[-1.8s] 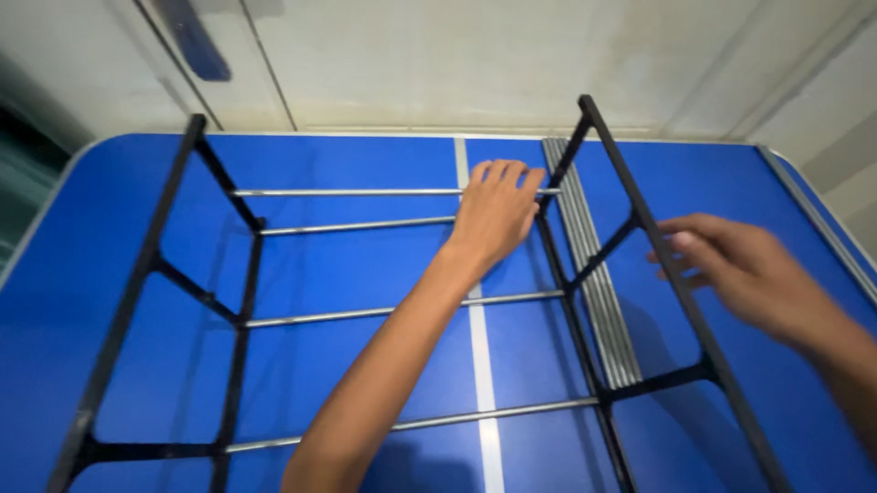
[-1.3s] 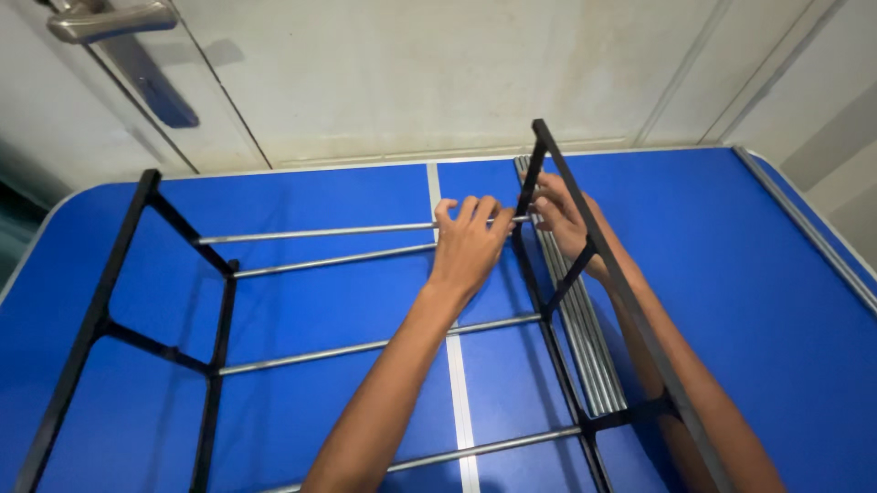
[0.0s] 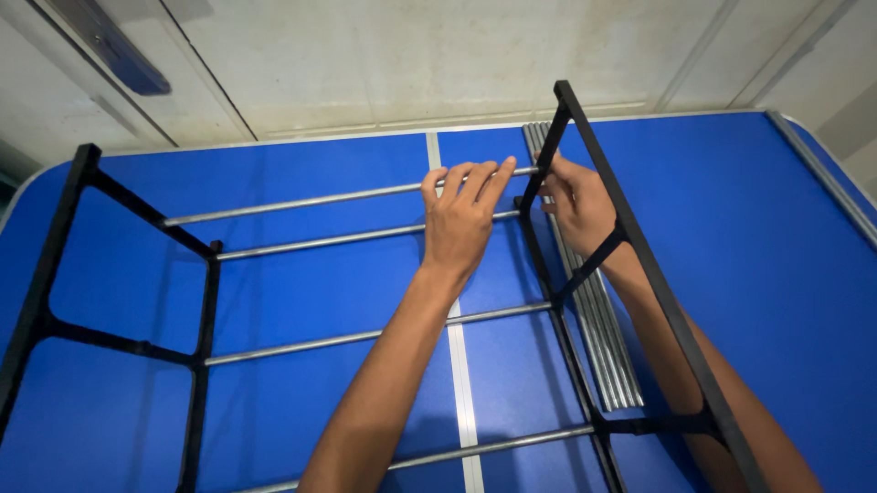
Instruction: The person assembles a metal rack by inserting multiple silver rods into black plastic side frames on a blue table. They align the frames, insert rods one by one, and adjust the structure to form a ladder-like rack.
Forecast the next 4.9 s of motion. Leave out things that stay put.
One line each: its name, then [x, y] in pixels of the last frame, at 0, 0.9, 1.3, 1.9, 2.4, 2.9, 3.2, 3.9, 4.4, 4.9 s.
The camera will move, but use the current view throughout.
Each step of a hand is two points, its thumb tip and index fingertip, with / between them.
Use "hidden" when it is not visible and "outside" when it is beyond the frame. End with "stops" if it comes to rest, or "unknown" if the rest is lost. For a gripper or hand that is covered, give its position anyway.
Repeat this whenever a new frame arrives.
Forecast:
black-framed rack with silver rungs: [377, 333] [376, 334] [377, 331] [367, 326] [363, 314] stops
silver metal rod: hidden hidden hidden hidden [588, 235] [601, 244] [637, 231] [440, 236] [212, 274] [327, 296]
left hand: [486, 194]/[510, 159] [492, 187]/[513, 158] [493, 189]/[512, 154] [485, 188]/[514, 150] [541, 198]/[548, 185] [538, 198]/[544, 187] [543, 188]/[548, 175] [366, 150]/[308, 95] [109, 311]/[45, 279] [149, 372]/[88, 365]
right hand: [548, 174]/[533, 153] [542, 173]/[531, 158] [542, 177]/[530, 154] [560, 193]/[552, 159] [599, 225]/[605, 216] [598, 226]/[605, 213] [628, 203]/[630, 203] [452, 261]/[403, 164] [236, 293]/[191, 247] [367, 295]/[335, 280]

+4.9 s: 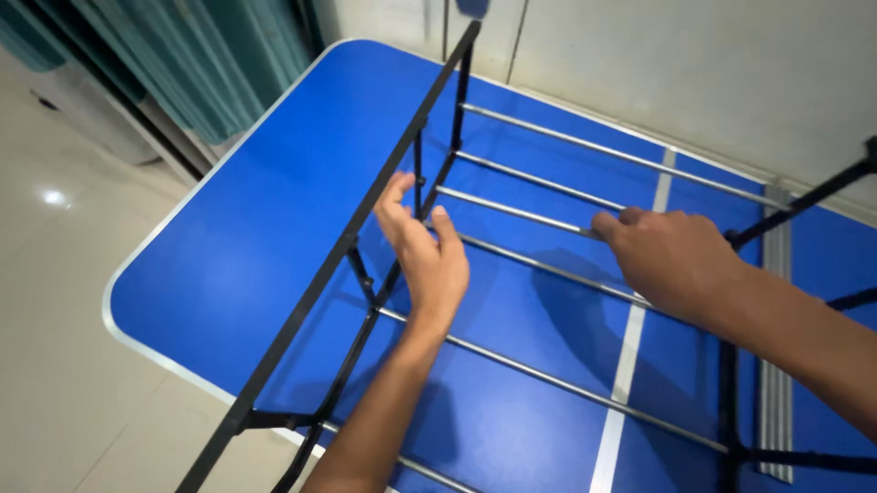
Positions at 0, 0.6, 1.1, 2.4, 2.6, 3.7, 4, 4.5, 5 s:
black-framed rack with silver rungs: [562, 281] [559, 274] [548, 269] [585, 290] [593, 289] [591, 287] [587, 286] [583, 287] [579, 278]
silver metal rod: [589, 234] [573, 236] [570, 230] [612, 243] [605, 241] [608, 239] [606, 238] [612, 240] [610, 232]
left hand: [441, 213]/[415, 183] [425, 214]/[412, 168] [419, 233]/[404, 172] [741, 320]/[781, 289] [720, 303]/[756, 288] [719, 296]/[769, 284] [719, 296]/[770, 284] [728, 296]/[775, 285] [727, 292]/[779, 280]
right hand: [636, 251]/[600, 225] [631, 257]/[584, 228] [599, 243]/[581, 225] [851, 341]/outside [770, 339]/[802, 318] [794, 328]/[823, 299] [795, 327]/[819, 300] [792, 326]/[815, 300] [778, 335]/[819, 293]

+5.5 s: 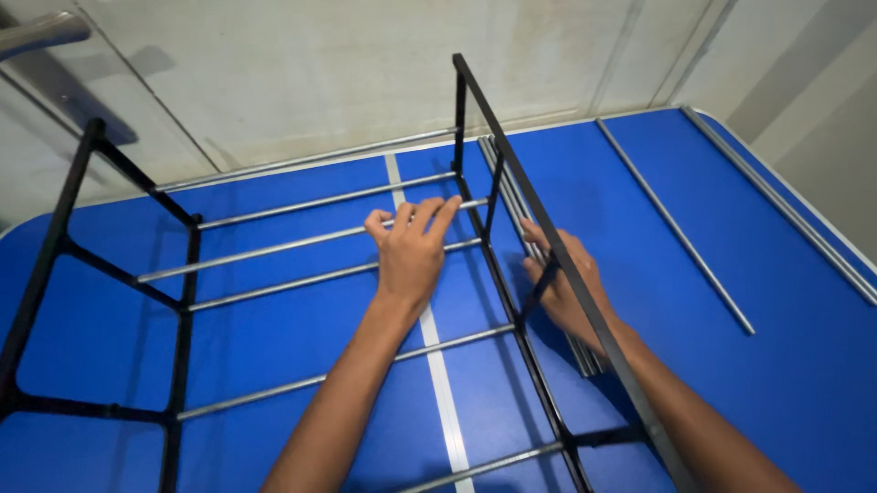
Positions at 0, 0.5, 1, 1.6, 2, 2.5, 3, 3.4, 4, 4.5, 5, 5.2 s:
black-framed rack with silver rungs: [336, 308] [353, 299] [341, 308] [341, 308] [341, 308] [341, 308] [342, 311] [337, 316] [329, 321] [321, 324] [307, 332] [302, 335]
silver metal rod: [318, 240] [332, 219] stops
silver metal rod: hidden [552, 255] [548, 256] [643, 210] [263, 248] [298, 322] [316, 336] [326, 331] [322, 335] [312, 342] [296, 343] [297, 342]
left hand: [434, 228]/[456, 199] [441, 213]/[464, 180] [475, 234]/[475, 192] [358, 339]/[348, 304] [192, 411]/[149, 384] [165, 424]/[76, 416] [164, 427]/[81, 410] [164, 425]/[81, 410] [167, 425]/[84, 410] [172, 425]/[85, 408] [165, 428]/[81, 414] [165, 426]/[82, 414]
right hand: [531, 265]/[527, 223] [546, 260]/[547, 244] [544, 261]/[554, 248] [644, 141]/[654, 84] [198, 237]/[153, 183] [306, 337]/[288, 320] [345, 346]/[304, 330] [359, 351]/[318, 325] [354, 350]/[312, 329] [327, 358]/[286, 338] [215, 382]/[221, 363] [217, 383]/[223, 361]

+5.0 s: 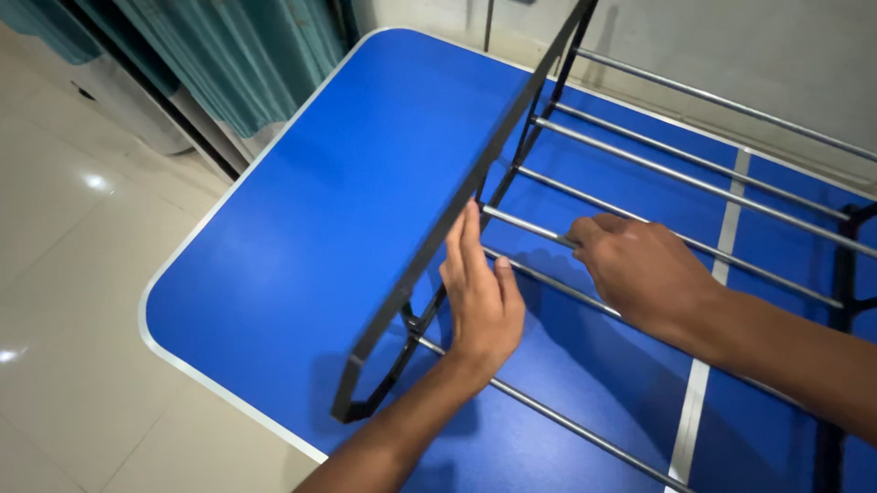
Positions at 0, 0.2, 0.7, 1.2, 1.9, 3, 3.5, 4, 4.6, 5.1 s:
black-framed rack with silver rungs: [647, 271] [646, 272] [638, 280] [698, 267] [670, 258] [654, 232] [657, 202] stops
silver metal rod: [658, 278] [657, 277] [646, 292] [638, 274] [595, 261] [639, 241] [668, 236] stops
left hand: [501, 260]/[467, 203] [501, 257]/[468, 203] [515, 268]/[470, 212] [770, 397]/[822, 363] [782, 340]/[824, 337] outside outside outside outside outside
right hand: [572, 257]/[577, 243] [567, 258]/[575, 243] [572, 271]/[572, 228] outside [868, 393]/outside outside outside outside outside outside

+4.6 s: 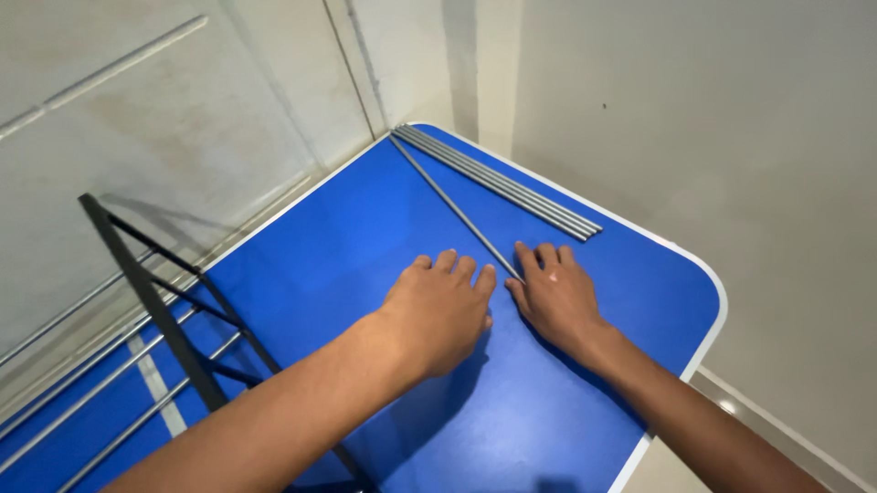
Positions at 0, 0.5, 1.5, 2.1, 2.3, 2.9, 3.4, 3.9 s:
black-framed rack with silver rungs: [103, 404] [103, 404] [103, 404] [103, 404] [103, 404] [139, 466] [138, 462] [127, 475]
silver metal rod: [456, 210] [380, 236] outside outside outside outside outside outside
left hand: [482, 326]/[483, 269] [417, 306]/[434, 262] outside outside outside outside outside outside
right hand: [512, 284]/[518, 250] [468, 331]/[476, 328] outside outside outside outside outside outside

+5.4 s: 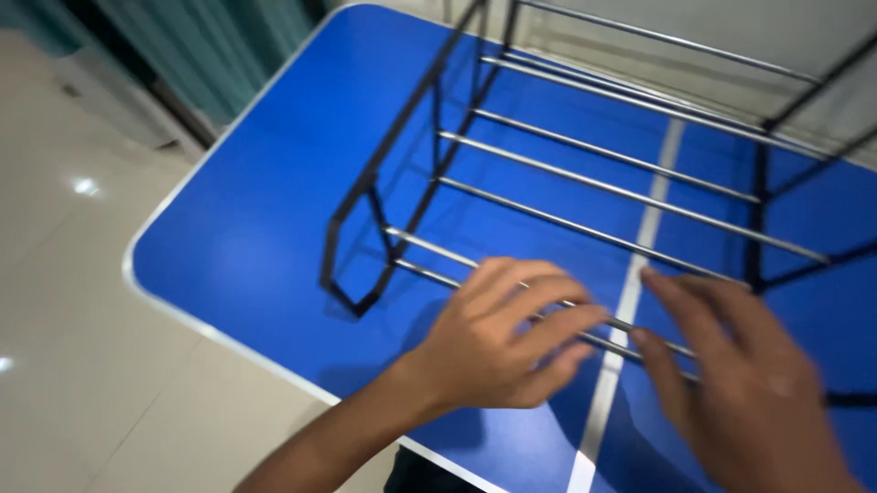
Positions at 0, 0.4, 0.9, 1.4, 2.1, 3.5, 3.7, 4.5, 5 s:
black-framed rack with silver rungs: [603, 189] [603, 189] [606, 196] [604, 196] [608, 197] [638, 197] [662, 197] [793, 183] [793, 183]
silver metal rod: [589, 312] [575, 314] [563, 310] [563, 307] [557, 308] [562, 305] [575, 307] [706, 369] [706, 369]
left hand: [578, 348]/[591, 316] [749, 419]/[792, 391] [757, 396]/[790, 387] [759, 394]/[790, 383] [755, 398]/[783, 386] [771, 403]/[784, 394] [812, 421]/[824, 386] outside outside
right hand: [647, 345]/[660, 283] outside [825, 411]/[824, 397] [817, 413]/[812, 393] [817, 416]/[812, 398] [811, 409]/[805, 395] [844, 422]/[835, 395] outside outside

